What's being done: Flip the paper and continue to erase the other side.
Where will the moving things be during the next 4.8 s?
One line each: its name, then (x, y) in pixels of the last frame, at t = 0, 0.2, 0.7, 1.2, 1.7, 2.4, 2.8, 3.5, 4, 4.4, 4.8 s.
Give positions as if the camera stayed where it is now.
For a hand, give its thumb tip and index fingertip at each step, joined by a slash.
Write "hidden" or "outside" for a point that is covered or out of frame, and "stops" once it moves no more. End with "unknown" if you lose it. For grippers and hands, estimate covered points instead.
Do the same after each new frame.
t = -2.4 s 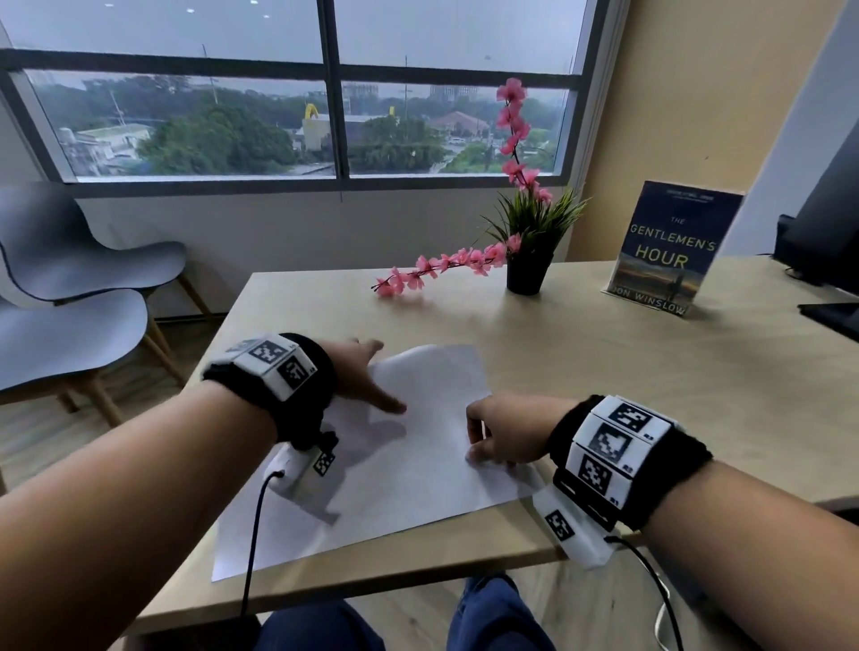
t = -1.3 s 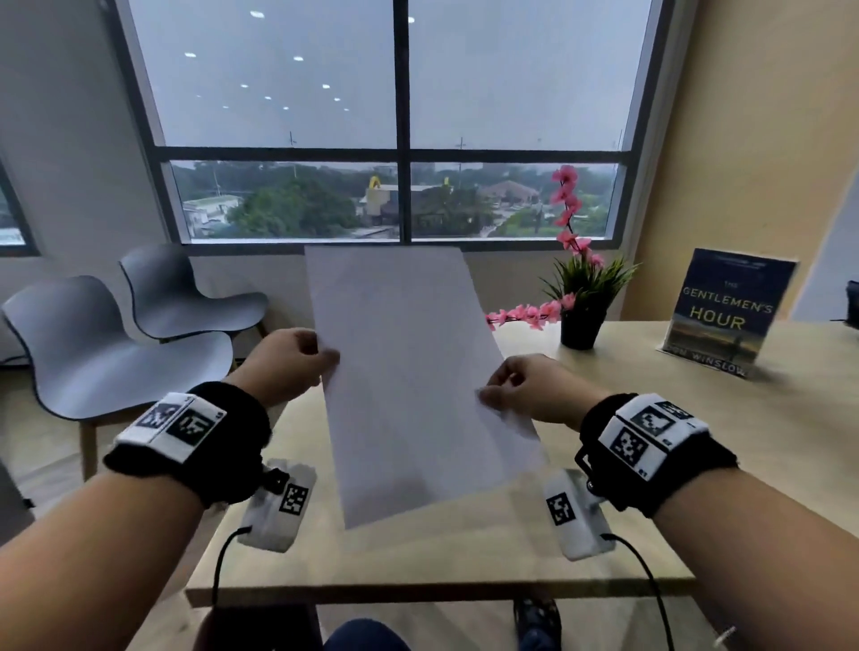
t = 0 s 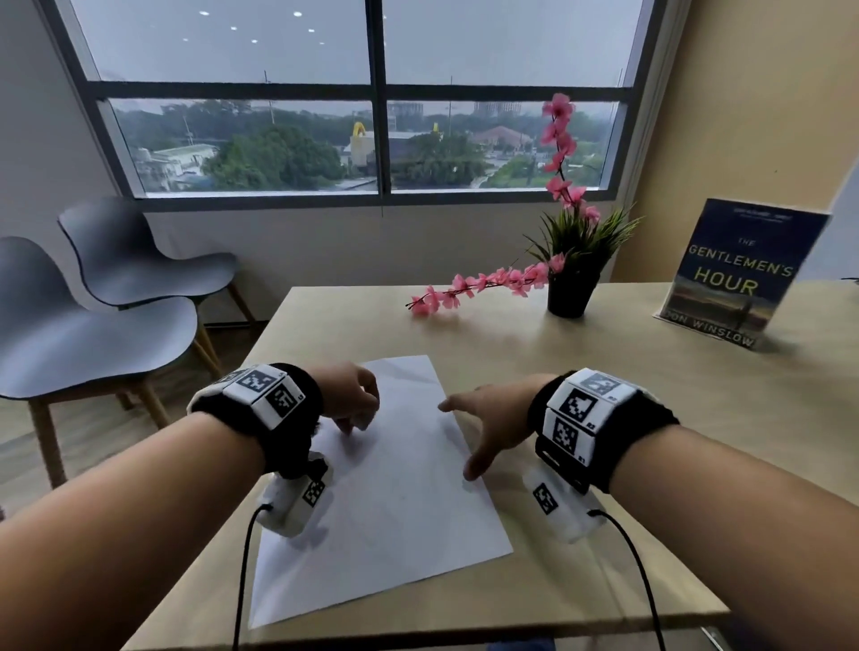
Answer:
white sheet of paper: (383, 470) (363, 463) (349, 456) (347, 455) (346, 454) (345, 454) (346, 453) (345, 453) (346, 452) (349, 451) (366, 466)
small eraser: hidden hidden (413, 414) (421, 433) (419, 454) (412, 456) (408, 444) (400, 453) (386, 438) (384, 447) (391, 440)
left hand: (366, 408)/(376, 413) (369, 406)/(379, 411) (421, 414)/(406, 411) (427, 431)/(417, 423) (426, 449)/(417, 443) (418, 447)/(407, 439) (414, 434)/(404, 427) (406, 445)/(398, 440) (391, 433)/(378, 425) (392, 441)/(382, 432) (402, 431)/(389, 419)
right hand: (462, 471)/(443, 401) (430, 490)/(432, 413) (425, 486)/(426, 393) (425, 485)/(425, 389) (425, 486)/(426, 391) (425, 486)/(427, 390) (425, 486)/(427, 391) (424, 485)/(428, 390) (423, 483)/(428, 391) (424, 484)/(423, 383) (420, 505)/(413, 404)

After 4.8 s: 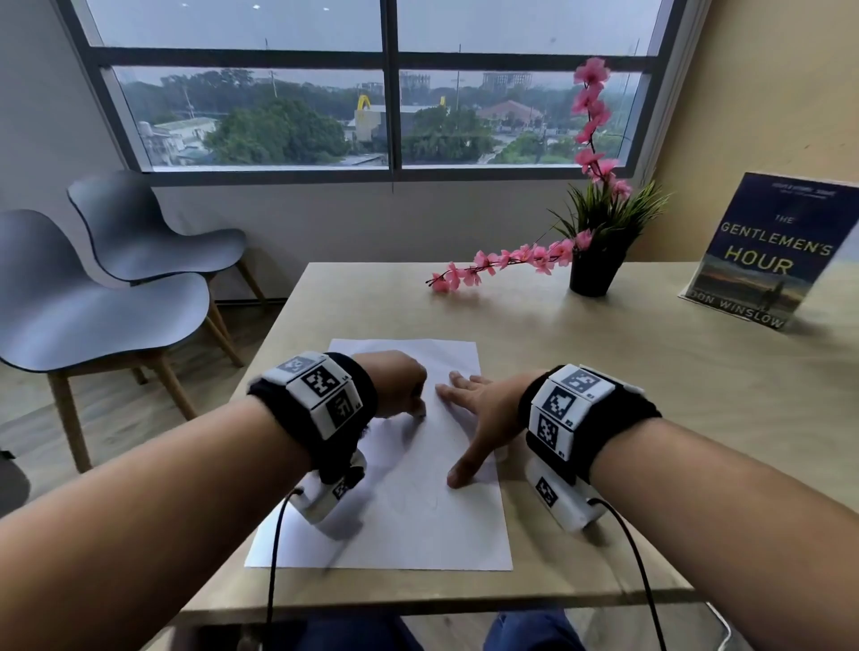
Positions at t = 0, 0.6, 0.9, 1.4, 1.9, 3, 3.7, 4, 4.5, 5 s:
white sheet of paper: (395, 440) (395, 442) (393, 440) (392, 439) (393, 438) (393, 438) (415, 436) stops
small eraser: (419, 415) (431, 435) (426, 446) (411, 436) (395, 418) (386, 438) (401, 438) (403, 425) (400, 438) (387, 412)
left hand: (431, 407)/(416, 395) (438, 426)/(427, 417) (433, 435)/(423, 429) (418, 430)/(407, 422) (399, 413)/(389, 406) (389, 430)/(379, 424) (408, 430)/(395, 419) (409, 423)/(398, 409) (406, 430)/(397, 422) (394, 409)/(384, 399)
right hand: (451, 478)/(439, 380) (450, 480)/(436, 380) (449, 480)/(437, 380) (446, 477)/(438, 379) (446, 479)/(437, 379) (445, 477)/(438, 378) (427, 492)/(416, 389) stops

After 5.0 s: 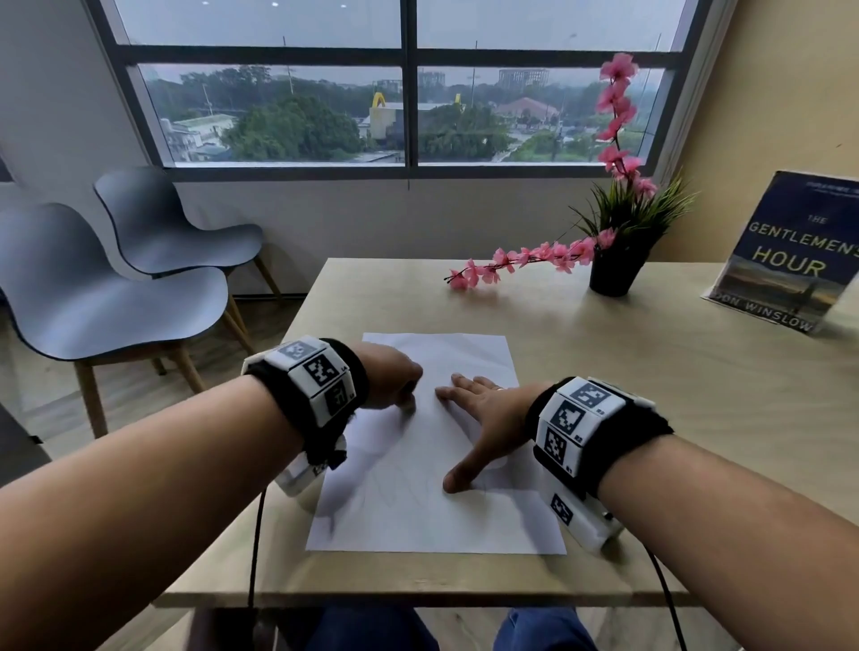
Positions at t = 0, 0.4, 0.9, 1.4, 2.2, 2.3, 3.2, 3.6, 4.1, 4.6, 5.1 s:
white sheet of paper: (435, 431) (435, 430) (435, 431) (435, 431) (435, 431) (435, 431) (435, 432) (435, 431) (409, 411) (395, 402) (398, 400)
small eraser: (408, 407) (404, 411) (410, 442) (391, 414) (383, 417) (385, 432) (366, 425) (361, 415) (391, 444) (430, 413) (453, 437)
left hand: (415, 404)/(405, 394) (410, 406)/(399, 396) (415, 434)/(404, 425) (398, 409)/(386, 398) (390, 410)/(377, 401) (392, 423)/(380, 413) (374, 415)/(363, 403) (369, 407)/(356, 397) (399, 441)/(389, 428) (428, 407)/(423, 404) (462, 431)/(447, 420)
right hand: (448, 486)/(438, 383) (447, 485)/(439, 383) (447, 486)/(438, 383) (446, 486)/(439, 384) (447, 486)/(438, 384) (447, 487)/(438, 385) (448, 485)/(439, 384) (448, 486)/(439, 384) (464, 474)/(454, 390) (463, 492)/(463, 397) (464, 489)/(462, 388)

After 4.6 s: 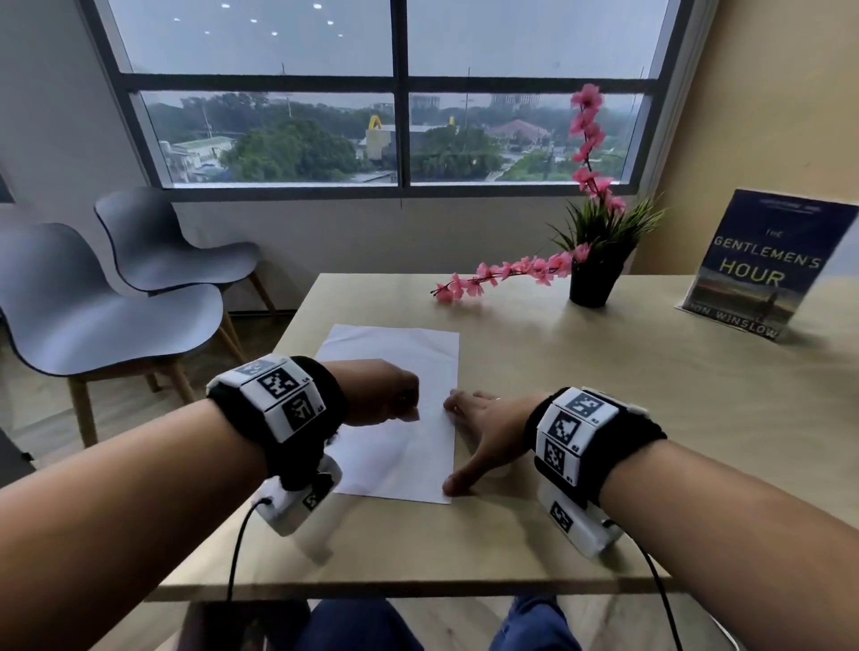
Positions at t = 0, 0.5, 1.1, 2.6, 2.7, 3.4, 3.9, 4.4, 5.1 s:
small eraser: (411, 416) (432, 439) (434, 445) (416, 457) (406, 426) (405, 434) (417, 455) (406, 444) (390, 438)
left hand: (409, 411)/(405, 408) (441, 433)/(427, 424) (440, 435)/(427, 428) (425, 448)/(410, 437) (417, 423)/(403, 412) (413, 425)/(401, 416) (424, 446)/(413, 438) (418, 436)/(404, 426) (401, 433)/(386, 425)
right hand: (440, 490)/(445, 402) (442, 488)/(443, 394) (444, 489)/(444, 393) (443, 491)/(445, 394) (443, 489)/(445, 393) (419, 472)/(426, 385) (430, 487)/(429, 396) stops

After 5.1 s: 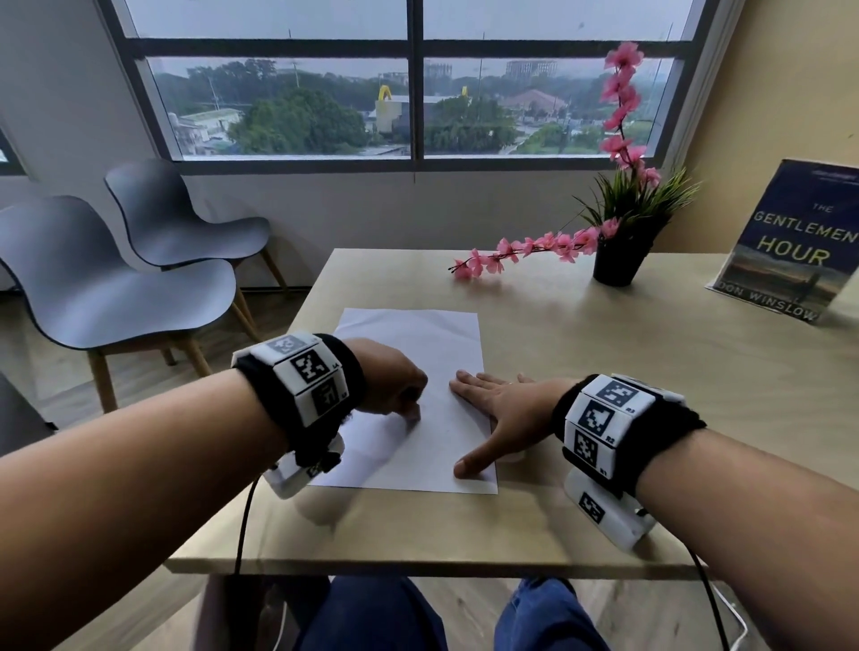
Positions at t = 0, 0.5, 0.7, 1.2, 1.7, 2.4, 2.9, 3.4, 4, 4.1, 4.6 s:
white sheet of paper: (407, 393) (407, 393) (407, 392) (406, 393) (431, 400) (439, 395) stops
small eraser: (412, 417) (412, 433) (407, 426) (402, 441) (415, 438) (444, 448) (429, 424) (425, 451) (406, 427) (410, 438) (404, 432)
left hand: (423, 413)/(407, 404) (419, 423)/(405, 415) (417, 421)/(400, 410) (410, 433)/(396, 423) (421, 432)/(406, 423) (450, 437)/(439, 423) (439, 418)/(425, 410) (432, 443)/(417, 433) (413, 421)/(397, 415) (416, 430)/(402, 423) (411, 424)/(397, 417)

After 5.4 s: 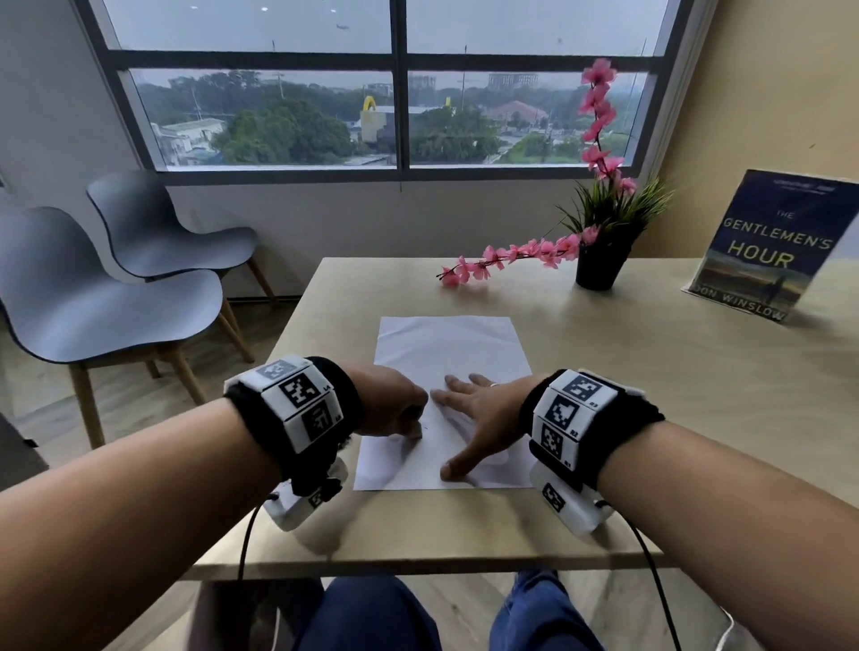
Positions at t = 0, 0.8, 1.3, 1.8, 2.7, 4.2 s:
small eraser: (415, 435) (408, 429) (408, 435) (398, 435) (388, 438) (441, 375)
left hand: (420, 428)/(405, 420) (416, 426)/(400, 417) (414, 428)/(399, 423) (404, 428)/(392, 426) (394, 433)/(381, 425) (440, 377)/(428, 353)
right hand: (442, 473)/(432, 385) (444, 477)/(430, 387) (441, 478)/(431, 386) (441, 477)/(429, 387) (442, 479)/(430, 387) (437, 377)/(450, 379)

